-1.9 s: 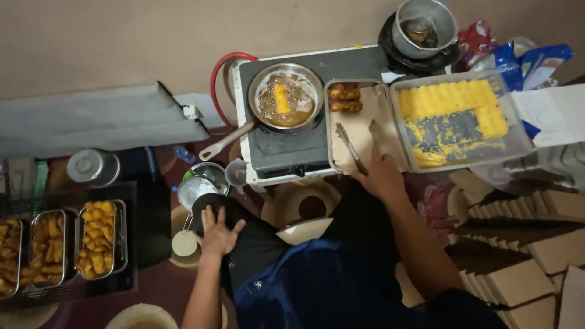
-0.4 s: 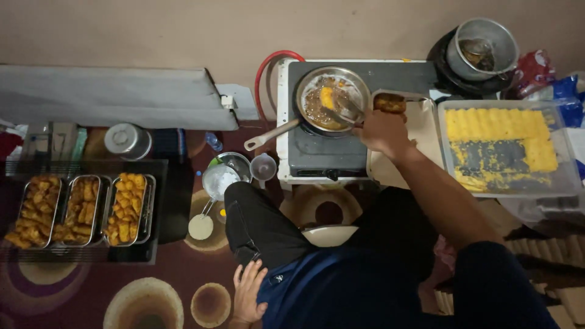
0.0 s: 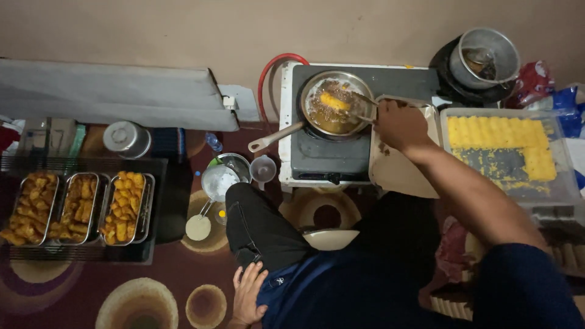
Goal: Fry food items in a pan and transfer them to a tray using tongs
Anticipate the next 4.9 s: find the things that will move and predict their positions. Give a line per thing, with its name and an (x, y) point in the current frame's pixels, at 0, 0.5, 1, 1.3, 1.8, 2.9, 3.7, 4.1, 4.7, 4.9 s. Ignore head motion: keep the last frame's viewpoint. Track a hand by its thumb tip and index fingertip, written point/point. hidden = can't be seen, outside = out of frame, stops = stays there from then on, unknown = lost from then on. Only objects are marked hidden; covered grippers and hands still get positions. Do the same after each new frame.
metal tongs: (367, 111) (360, 108) (358, 110) (366, 101) (365, 106) (361, 115) (416, 159) (407, 168) (401, 172) (401, 172)
yellow breaded food roll: (335, 101) (335, 99) (332, 96) (336, 95) (342, 92) (339, 103) stops
right hand: (377, 121)/(386, 110) (366, 118)/(370, 105) (359, 117)/(369, 119) (369, 113)/(375, 111) (367, 113)/(381, 111) (363, 128)/(376, 109) (408, 180)/(433, 167) (398, 189)/(422, 174) (353, 210)/(355, 201) (314, 243)/(304, 227)

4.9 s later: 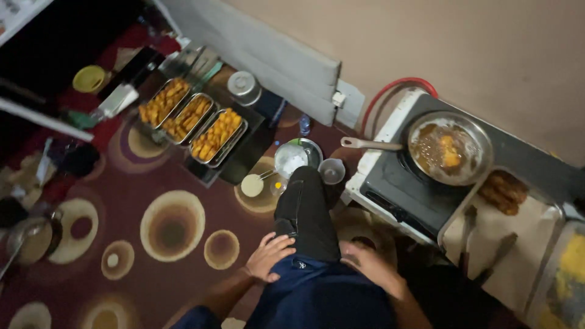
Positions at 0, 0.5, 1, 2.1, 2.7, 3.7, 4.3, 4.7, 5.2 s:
right hand: (347, 257)/(346, 238) (356, 248)/(356, 240) (356, 249)/(357, 239) (357, 246)/(357, 232) (360, 243)/(363, 220) (360, 239)/(356, 239) (359, 245)/(365, 257) (368, 241)/(361, 219) (368, 243)/(359, 223)

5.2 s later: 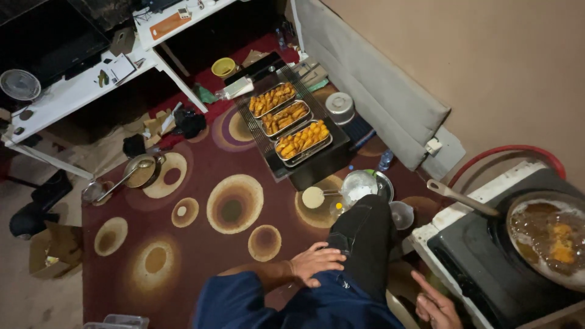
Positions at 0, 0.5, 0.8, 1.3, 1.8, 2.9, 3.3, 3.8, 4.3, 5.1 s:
right hand: (420, 297)/(417, 272) (424, 298)/(418, 276) (426, 300)/(421, 271) (426, 298)/(423, 271) (426, 299)/(423, 271) (446, 306)/(429, 295) (442, 305)/(425, 293) (442, 305)/(425, 293) (442, 306)/(423, 295) (440, 303)/(420, 294)

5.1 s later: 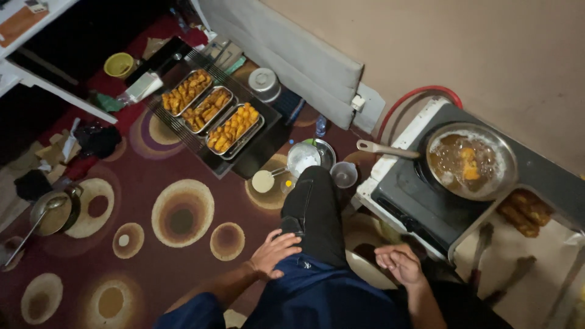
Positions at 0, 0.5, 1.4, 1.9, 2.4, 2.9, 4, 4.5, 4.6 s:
metal tongs: (494, 270) (494, 270) (507, 266) (532, 234) (495, 190) (501, 183) (500, 183) (503, 178) (510, 181)
yellow breaded food roll: (469, 164) (469, 164) (469, 164) (469, 164) (476, 164) (484, 162) (480, 162) (469, 163) (467, 162)
right hand: (393, 253)/(375, 250) (363, 255)/(358, 253) (477, 270)/(533, 280) (520, 258)/(579, 261) (484, 201)/(508, 203) (493, 197)/(514, 199) (493, 201)/(513, 205) (498, 194)/(514, 202) (505, 199)/(518, 200)

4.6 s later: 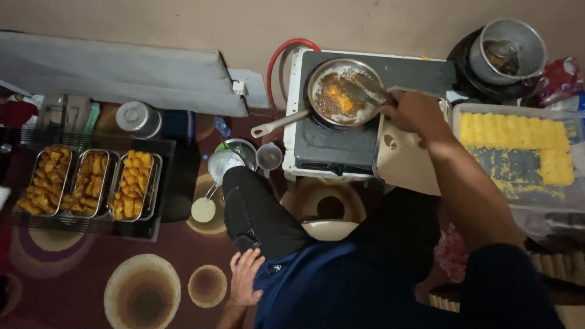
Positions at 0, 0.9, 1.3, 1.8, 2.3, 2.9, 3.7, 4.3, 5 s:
metal tongs: (375, 95) (373, 98) (365, 103) (362, 108) (377, 95) (366, 100) (370, 100) (367, 101) (355, 110)
yellow breaded food roll: (339, 98) (340, 92) (340, 91) (339, 92) (348, 93) (343, 87) (351, 88) (341, 97) (334, 99)
right hand: (379, 111)/(388, 106) (375, 109)/(382, 110) (373, 119)/(382, 110) (370, 118)/(380, 111) (384, 112)/(392, 103) (372, 113)/(385, 110) (372, 117)/(385, 111) (375, 116)/(385, 115) (366, 119)/(370, 115)

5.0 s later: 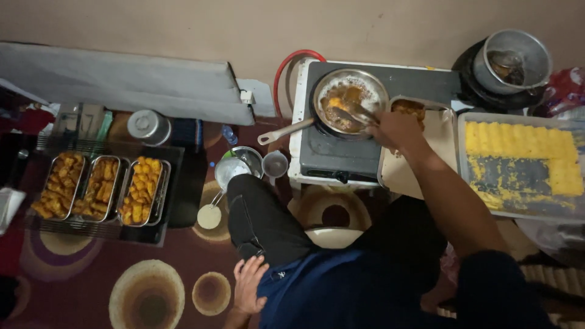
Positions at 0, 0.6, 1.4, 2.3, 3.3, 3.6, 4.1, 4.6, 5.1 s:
metal tongs: (360, 117) (364, 119) (369, 110) (371, 115) (367, 109) (404, 113) (418, 164) (418, 165) (418, 169)
left hand: (265, 297)/(268, 263) (267, 299)/(269, 263) (266, 299)/(269, 264) (266, 299)/(269, 264) (264, 296)/(265, 260) (262, 293)/(263, 258) (262, 293)/(262, 257) (268, 277)/(267, 248) (263, 286)/(260, 257)
right hand: (371, 125)/(375, 121) (366, 134)/(380, 131) (376, 124)/(385, 115) (373, 130)/(382, 119) (375, 129)/(383, 128) (403, 134)/(415, 122) (414, 181)/(438, 169) (408, 186)/(423, 174) (326, 233)/(327, 226)

